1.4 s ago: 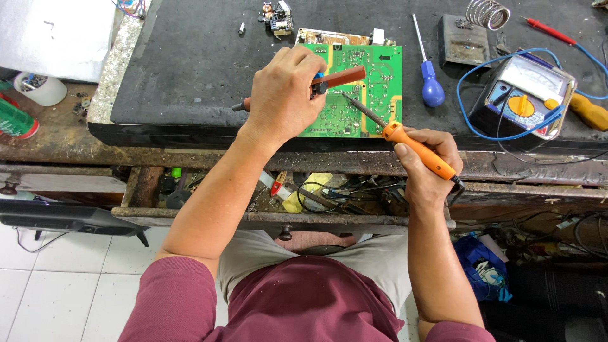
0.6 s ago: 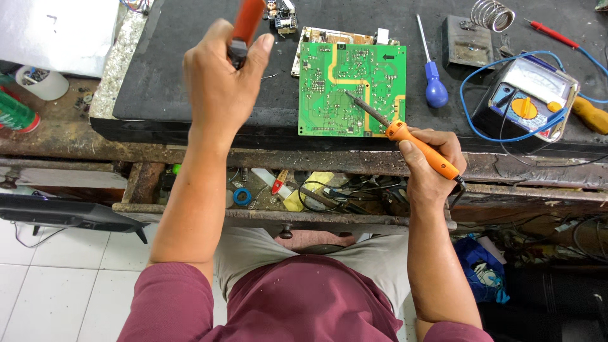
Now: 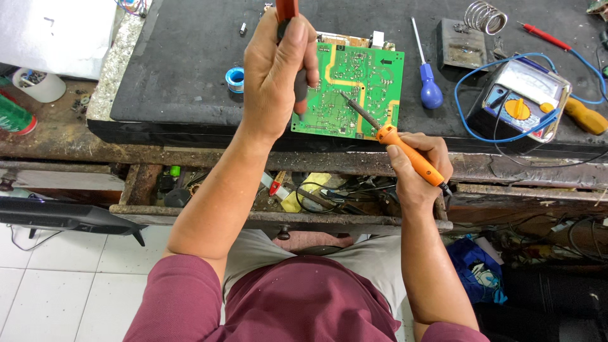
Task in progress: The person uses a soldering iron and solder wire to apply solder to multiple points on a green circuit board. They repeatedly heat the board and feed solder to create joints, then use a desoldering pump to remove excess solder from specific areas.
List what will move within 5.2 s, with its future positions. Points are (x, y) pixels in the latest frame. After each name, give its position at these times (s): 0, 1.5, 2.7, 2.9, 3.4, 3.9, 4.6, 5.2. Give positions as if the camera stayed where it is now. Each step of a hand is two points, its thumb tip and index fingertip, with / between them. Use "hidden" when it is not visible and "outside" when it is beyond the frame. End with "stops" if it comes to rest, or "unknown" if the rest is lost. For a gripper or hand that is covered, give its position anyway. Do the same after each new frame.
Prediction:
orange soldering iron: (391, 138) (401, 140) (400, 131) (400, 131) (402, 128) stops
red desoldering pump: (291, 43) (347, 25) (287, 97) (290, 100) (292, 103) (292, 103) (292, 104) (293, 78)
left hand: (299, 27)/(311, 47) (366, 34)/(365, 33) (306, 116)/(291, 89) (305, 119)/(292, 91) (305, 120)/(294, 90) (304, 120)/(292, 89) (305, 120)/(293, 92) (306, 91)/(294, 85)
right hand: (394, 146)/(408, 144) (408, 150)/(418, 147) (404, 137)/(421, 133) (404, 138)/(420, 133) (408, 136)/(425, 129) (412, 133)/(426, 128) (410, 131)/(423, 124) (409, 135)/(417, 127)

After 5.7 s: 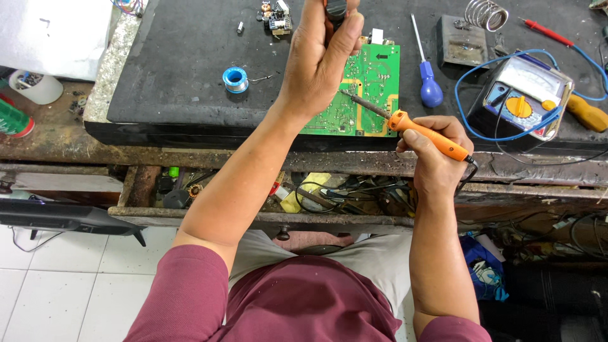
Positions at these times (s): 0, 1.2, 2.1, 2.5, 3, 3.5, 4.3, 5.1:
orange soldering iron: (404, 123) (408, 130) (404, 127) (406, 125) (403, 126) (404, 125) (441, 134) (408, 130)
red desoldering pump: (336, 13) (306, 95) (289, 94) (291, 94) (286, 85) (358, 15) (363, 33) (284, 97)
left hand: (357, 21)/(359, 9) (306, 94)/(322, 118) (301, 115)/(292, 86) (302, 116)/(292, 84) (303, 102)/(288, 85) (374, 25)/(380, 5) (374, 60)/(373, 66) (304, 109)/(279, 85)
right hand: (408, 134)/(417, 126) (412, 139)/(424, 132) (408, 134)/(420, 126) (409, 132)/(421, 125) (407, 136)/(416, 128) (407, 134)/(417, 126) (448, 147)/(458, 144) (413, 139)/(424, 131)

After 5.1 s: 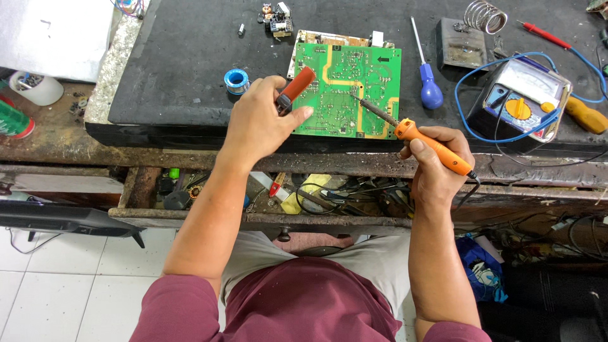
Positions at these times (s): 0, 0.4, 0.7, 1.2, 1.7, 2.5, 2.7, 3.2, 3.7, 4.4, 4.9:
left hand: (307, 111)/(282, 86) (307, 119)/(292, 93) stops
right hand: (414, 140)/(425, 133) (411, 138)/(422, 131) (410, 138)/(422, 129) (408, 141)/(422, 132) (412, 139)/(424, 129) (406, 138)/(423, 122) (405, 140)/(422, 124) (401, 147)/(415, 129) (402, 147)/(418, 129) (401, 149)/(417, 132) (399, 152)/(414, 133)

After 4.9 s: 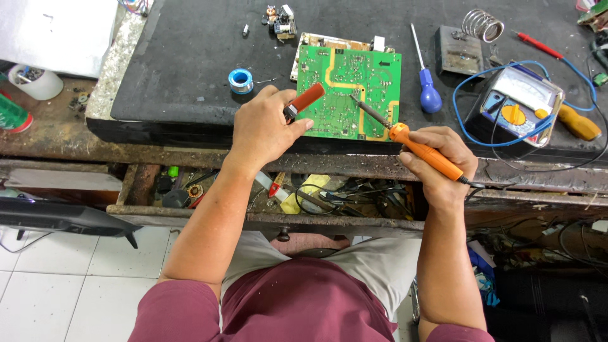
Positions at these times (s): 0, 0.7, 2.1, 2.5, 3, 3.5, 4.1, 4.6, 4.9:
orange soldering iron: (403, 135) (409, 133) (423, 97) (418, 96) (415, 121) (414, 127) (409, 133) stops
right hand: (400, 154)/(415, 136) (409, 149)/(423, 133) (422, 98)/(428, 91) (422, 106)/(424, 90) (420, 128)/(426, 118) (421, 133)/(430, 124) (410, 145)/(422, 134) stops

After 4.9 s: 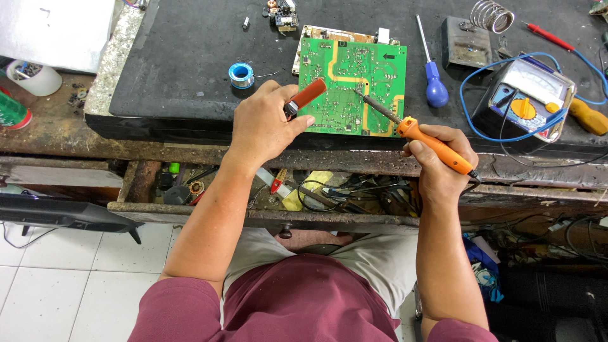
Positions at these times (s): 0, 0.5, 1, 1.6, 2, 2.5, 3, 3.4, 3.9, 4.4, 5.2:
orange soldering iron: (412, 130) (413, 128) (413, 127) (411, 129) (409, 130) (409, 131) (409, 132) (461, 138) (415, 130) (411, 129) (407, 133)
red desoldering pump: (292, 106) (292, 107) (291, 106) (289, 51) (358, 5) (370, 4) (369, 6) (381, 27) (304, 94) (260, 74) (294, 58)
blue solder wire spool: (241, 75) (241, 75) (241, 75) (241, 75) (241, 75) (241, 75) (241, 75) (241, 75) (241, 75) (261, 69) (296, 59)
left hand: (310, 118)/(298, 91) (310, 119)/(299, 91) (310, 119)/(299, 91) (311, 67)/(307, 68) (379, 17)/(379, 2) (390, 8)/(386, 14) (388, 11)/(385, 16) (395, 48)/(403, 38) (305, 95)/(321, 108) (282, 78)/(258, 58) (304, 71)/(301, 46)
right hand: (413, 142)/(426, 131) (414, 139)/(427, 126) (413, 140)/(426, 125) (412, 144)/(423, 130) (410, 146)/(423, 130) (409, 147)/(421, 131) (408, 147)/(420, 132) (474, 156)/(478, 144) (423, 139)/(430, 131) (419, 138)/(425, 130) (406, 148)/(419, 135)

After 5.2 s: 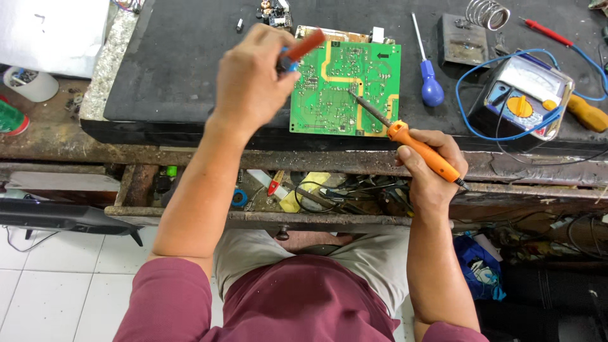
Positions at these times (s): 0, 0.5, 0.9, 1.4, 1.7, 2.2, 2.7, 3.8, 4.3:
red desoldering pump: (287, 60) (319, 65) (325, 66) (326, 70) (327, 71) (326, 71) (308, 64) (240, 22) (309, 35)
blue solder wire spool: (288, 61) (327, 49) (334, 52) (334, 56) (335, 57) (335, 57) (315, 47) hidden (244, 78)
left hand: (297, 73)/(294, 48) (321, 69)/(329, 43) (324, 73)/(335, 44) (329, 74)/(335, 48) (328, 80)/(336, 49) (325, 78)/(335, 50) (320, 62)/(319, 40) (259, 30)/(247, 35) (328, 33)/(332, 15)

